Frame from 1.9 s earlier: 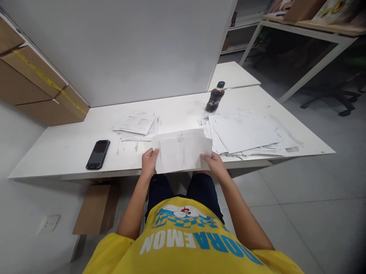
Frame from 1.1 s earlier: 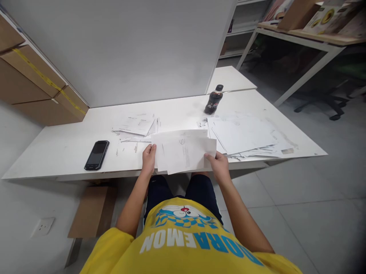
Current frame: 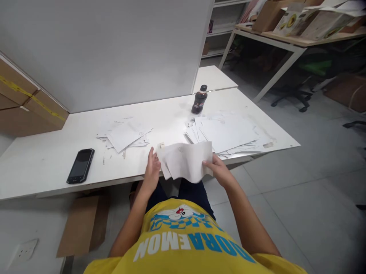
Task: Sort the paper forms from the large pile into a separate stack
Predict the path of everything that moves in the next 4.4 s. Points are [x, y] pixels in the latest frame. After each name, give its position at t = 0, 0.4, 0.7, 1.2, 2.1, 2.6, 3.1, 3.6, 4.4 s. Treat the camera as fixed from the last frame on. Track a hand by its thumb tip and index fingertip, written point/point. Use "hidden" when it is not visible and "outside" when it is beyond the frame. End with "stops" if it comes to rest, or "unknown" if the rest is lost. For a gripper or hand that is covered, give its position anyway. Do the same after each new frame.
white paper forms with round stamp: [185, 161] [179, 181] [179, 180] [176, 177] [173, 178] [174, 176] [174, 176] [172, 179] [231, 127]
left hand: [158, 160]/[150, 148] [163, 183]/[159, 177] [163, 183]/[162, 174] [159, 181]/[156, 172] [160, 178]/[160, 172] [162, 179]/[162, 171] [160, 177]/[156, 166] [158, 177]/[150, 168] [147, 151]/[142, 139]
right hand: [204, 160]/[202, 153] [194, 178]/[192, 171] [192, 172]/[192, 165] [190, 168]/[188, 159] [179, 166]/[168, 163] [177, 164]/[167, 164] [177, 164]/[170, 165] [174, 165]/[168, 165] [240, 146]/[246, 132]

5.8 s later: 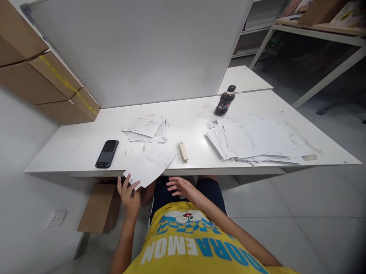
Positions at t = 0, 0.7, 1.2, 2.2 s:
white paper forms with faint print: [150, 164] [163, 181] [182, 187] [190, 170]
left hand: [136, 186]/[139, 184] [139, 186]/[141, 179] [160, 184]/[158, 181] [174, 169]/[175, 172]
right hand: [178, 179]/[169, 182] [181, 179]/[180, 171] [199, 178]/[193, 174] [188, 169]/[186, 154]

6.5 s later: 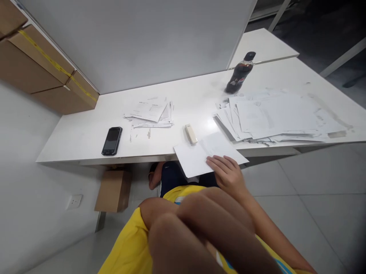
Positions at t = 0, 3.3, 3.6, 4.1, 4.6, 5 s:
white paper forms with faint print: [207, 155] [254, 117] stops
white paper forms with text blocks: [149, 110] [137, 113] [139, 112] [137, 114] [131, 111] [146, 144]
right hand: [217, 170]/[206, 161] [159, 118]/[159, 119] [168, 114]/[166, 113] [149, 121]/[149, 114] [155, 109]/[156, 115] [172, 143]/[164, 147]

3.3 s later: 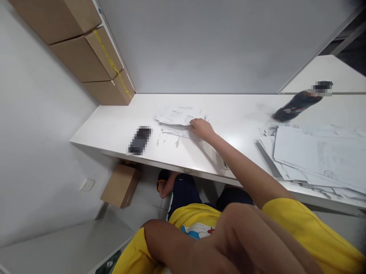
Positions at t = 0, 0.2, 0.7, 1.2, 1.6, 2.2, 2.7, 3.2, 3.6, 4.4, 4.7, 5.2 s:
white paper forms with text blocks: [177, 116] [179, 116] [175, 117] [174, 114] [188, 155] [183, 163] [184, 158] [195, 150] [234, 186] [244, 171] [281, 154] [336, 150]
left hand: outside outside [195, 198]/[194, 200] [179, 189]/[176, 184] [153, 174]/[167, 169] [164, 167]/[164, 164] [167, 164]/[160, 153] [169, 149]/[160, 145] [207, 157]/[205, 150] [242, 153]/[246, 149] [223, 137]/[224, 128] [183, 119]/[182, 117]
right hand: [193, 126]/[191, 126] [203, 124]/[200, 122] [181, 126]/[181, 119] [192, 116]/[190, 122] [206, 157]/[195, 159] [193, 177]/[181, 173] [203, 157]/[209, 138] [210, 161]/[204, 155] [261, 191]/[261, 176] [274, 175]/[270, 162] [340, 161]/[333, 145] [271, 154]/[276, 141]

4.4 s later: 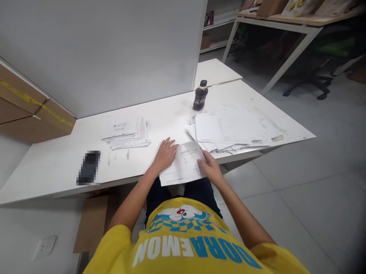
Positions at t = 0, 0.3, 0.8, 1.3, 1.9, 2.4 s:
white paper forms with text blocks: [182, 164] [201, 140] [224, 127] [228, 126] stops
left hand: [176, 150]/[180, 145] [158, 143]/[159, 135] [129, 136]/[128, 135] [130, 136]/[132, 139] [130, 134]/[130, 134] [131, 140]/[133, 138]
right hand: [198, 159]/[196, 149] [222, 135]/[218, 126] [196, 142]/[196, 131] [203, 152]/[198, 148] [183, 177]/[181, 181] [173, 182]/[174, 184]

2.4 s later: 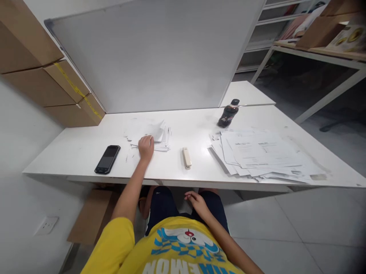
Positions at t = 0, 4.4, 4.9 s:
white paper forms with logo heading: [149, 133] [197, 173] [196, 172]
right hand: [186, 195]/[185, 197] [195, 175]/[184, 164] [195, 178]/[184, 164]

